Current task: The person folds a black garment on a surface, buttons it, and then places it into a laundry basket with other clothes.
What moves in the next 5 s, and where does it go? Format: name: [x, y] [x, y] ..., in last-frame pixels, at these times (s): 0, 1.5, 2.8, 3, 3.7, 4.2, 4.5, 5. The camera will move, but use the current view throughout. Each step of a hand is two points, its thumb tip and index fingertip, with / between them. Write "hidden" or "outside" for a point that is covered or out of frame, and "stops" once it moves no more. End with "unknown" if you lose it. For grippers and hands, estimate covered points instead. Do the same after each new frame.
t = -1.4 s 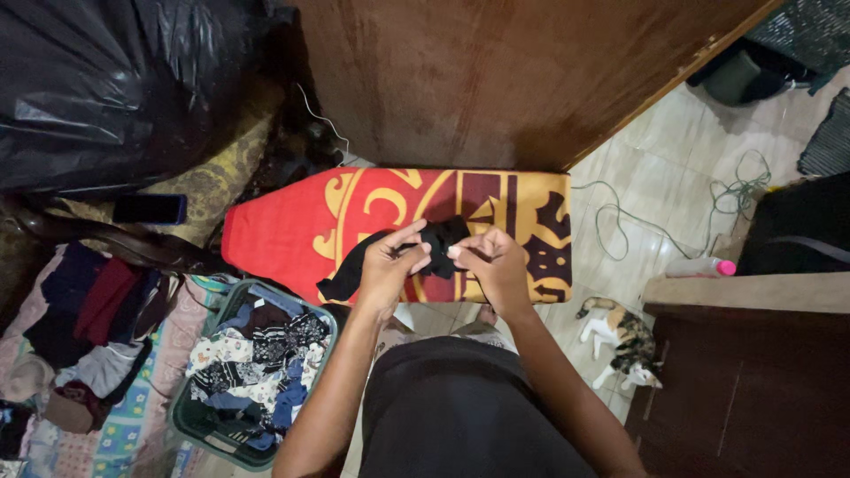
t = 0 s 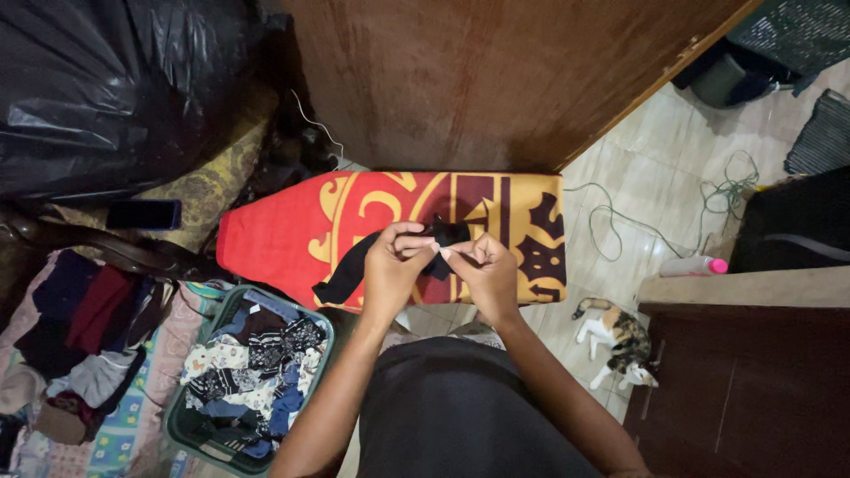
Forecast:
black long-sleeved garment: [442, 247] [445, 250] [442, 257] [441, 258] [438, 257] [439, 258] [438, 261] [438, 267]
left hand: [433, 247]/[422, 228] [436, 251]/[423, 233] [436, 252]/[427, 232] [435, 250]/[423, 238] [433, 245]/[411, 238] [432, 243]/[408, 239] [433, 248]/[419, 223] [434, 245]/[428, 229]
right hand: [449, 252]/[481, 263] [457, 249]/[486, 260] [446, 255]/[459, 250] [450, 251]/[467, 251] [448, 250]/[474, 258] [446, 247]/[468, 254] [447, 250]/[467, 249] [444, 251]/[443, 234]

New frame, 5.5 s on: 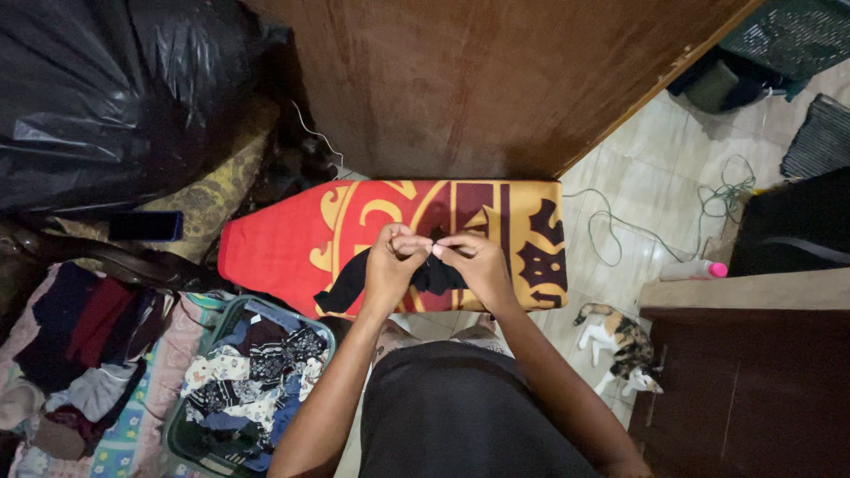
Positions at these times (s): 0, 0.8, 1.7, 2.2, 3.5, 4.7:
left hand: [425, 248]/[412, 235] [423, 246]/[407, 246] [422, 245]/[409, 239] [425, 246]/[416, 238] [409, 250]/[406, 239] [416, 258]/[421, 256]

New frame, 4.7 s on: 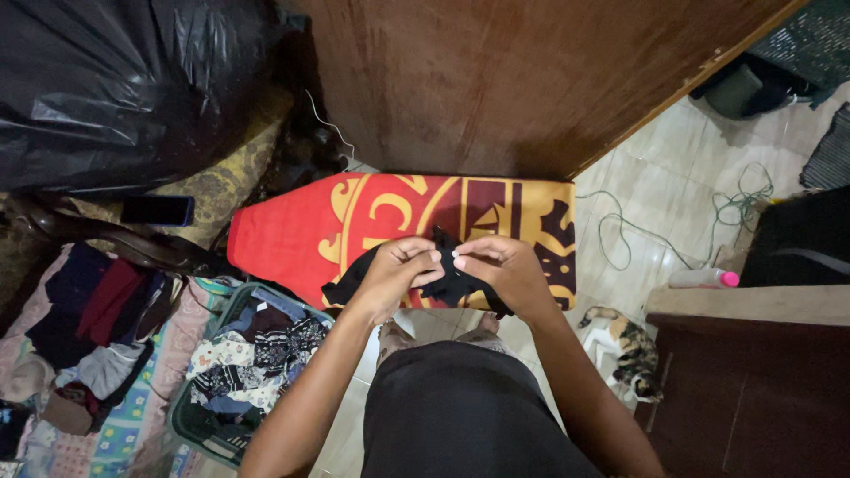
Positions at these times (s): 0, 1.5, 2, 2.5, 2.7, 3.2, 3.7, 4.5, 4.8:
left hand: [435, 255]/[440, 252] [441, 261]/[440, 236] [437, 259]/[441, 237] [438, 261]/[438, 239] [439, 262]/[438, 239] [441, 263]/[439, 244] [443, 256]/[439, 240] [438, 253]/[430, 240] [433, 248]/[423, 244]
right hand: [461, 262]/[459, 253] [455, 256]/[466, 250] [447, 262]/[455, 239] [449, 262]/[448, 247] [451, 263]/[449, 252] [453, 260]/[456, 252] [450, 257]/[454, 244] [446, 254]/[454, 247] [447, 249]/[445, 237]

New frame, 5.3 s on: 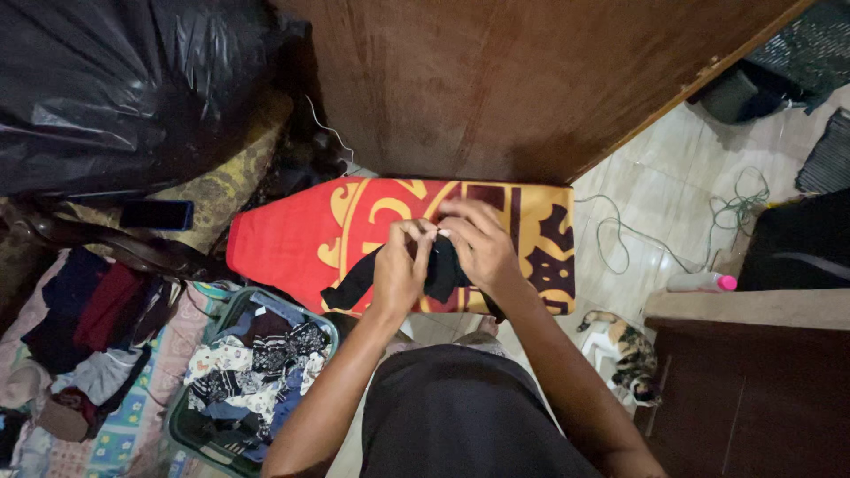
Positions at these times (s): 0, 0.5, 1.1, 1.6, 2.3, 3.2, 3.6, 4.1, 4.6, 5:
black long-sleeved garment: [440, 270] [443, 264] [441, 263] [442, 272] [443, 266] [448, 262] [439, 249] [442, 213] [440, 230] [448, 245]
left hand: [430, 233]/[416, 235] [439, 234]/[418, 222] [428, 232]/[411, 218] [432, 233]/[434, 230] [432, 228]/[438, 223] [444, 245]/[438, 227] [417, 225]/[418, 226] [404, 162]/[401, 161] [410, 206]/[409, 203] [424, 225]/[430, 226]
right hand: [452, 230]/[448, 221] [445, 222]/[440, 217] [448, 225]/[445, 214] [445, 239]/[449, 218] [446, 227]/[454, 219] [466, 225]/[456, 222] [483, 206]/[476, 194] [491, 172]/[483, 167] [482, 200]/[484, 195] [471, 215]/[472, 214]

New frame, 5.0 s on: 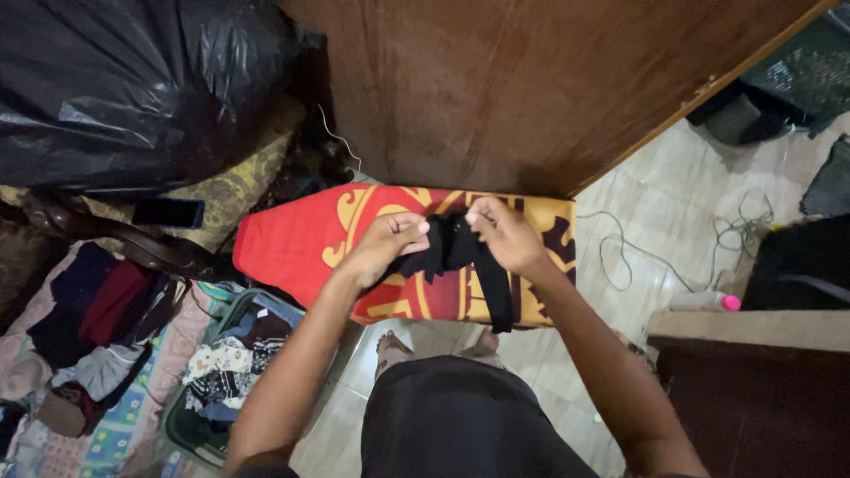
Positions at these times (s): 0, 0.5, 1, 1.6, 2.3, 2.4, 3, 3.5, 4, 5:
black long-sleeved garment: [448, 247] [444, 253] [444, 258] stops
left hand: [424, 226]/[429, 228] [438, 237]/[437, 229] [436, 243]/[439, 237] [437, 243]/[439, 238] [435, 242]/[437, 236] [435, 243]/[436, 237] [432, 239]/[432, 234] [433, 240]/[431, 234] [437, 241]/[438, 236] [436, 229]/[428, 227]
right hand: [470, 218]/[472, 216] [461, 238]/[455, 236] [452, 239]/[449, 235] [447, 245]/[446, 237] [445, 246]/[447, 228] [446, 245]/[446, 230] [444, 244]/[449, 236] [445, 242]/[444, 236] [447, 239]/[444, 235] [447, 232]/[445, 224]

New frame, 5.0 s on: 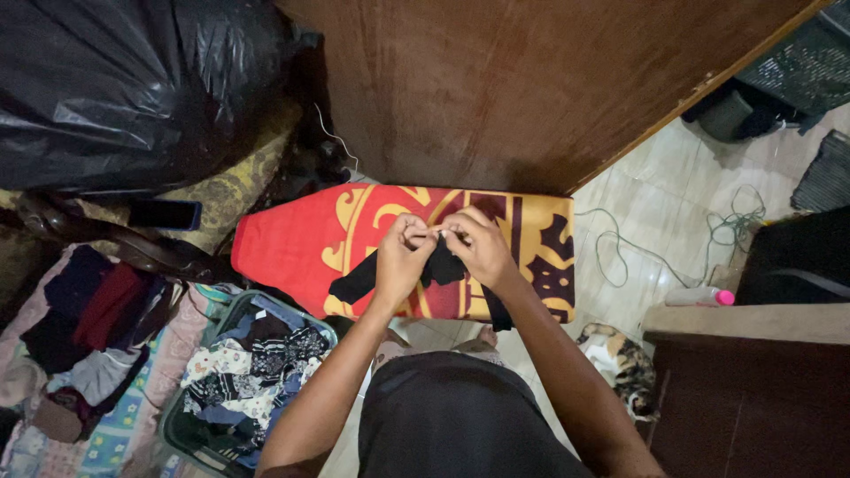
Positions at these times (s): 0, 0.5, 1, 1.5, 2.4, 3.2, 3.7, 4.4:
black long-sleeved garment: [441, 264] [439, 273] [441, 279] [442, 277] [444, 263] [439, 221] [448, 253] [443, 267]
left hand: [434, 234]/[426, 231] [437, 243]/[436, 229] [443, 246]/[447, 237] [436, 236]/[446, 229] [415, 212]/[413, 208] [410, 183]/[407, 183] [420, 238]/[426, 225] [437, 239]/[432, 230]
right hand: [444, 236]/[443, 228] [453, 240]/[451, 237] [452, 239]/[452, 234] [455, 230]/[456, 226] [472, 228]/[468, 231] [487, 177]/[494, 169] [472, 212]/[475, 212] [460, 237]/[455, 240]

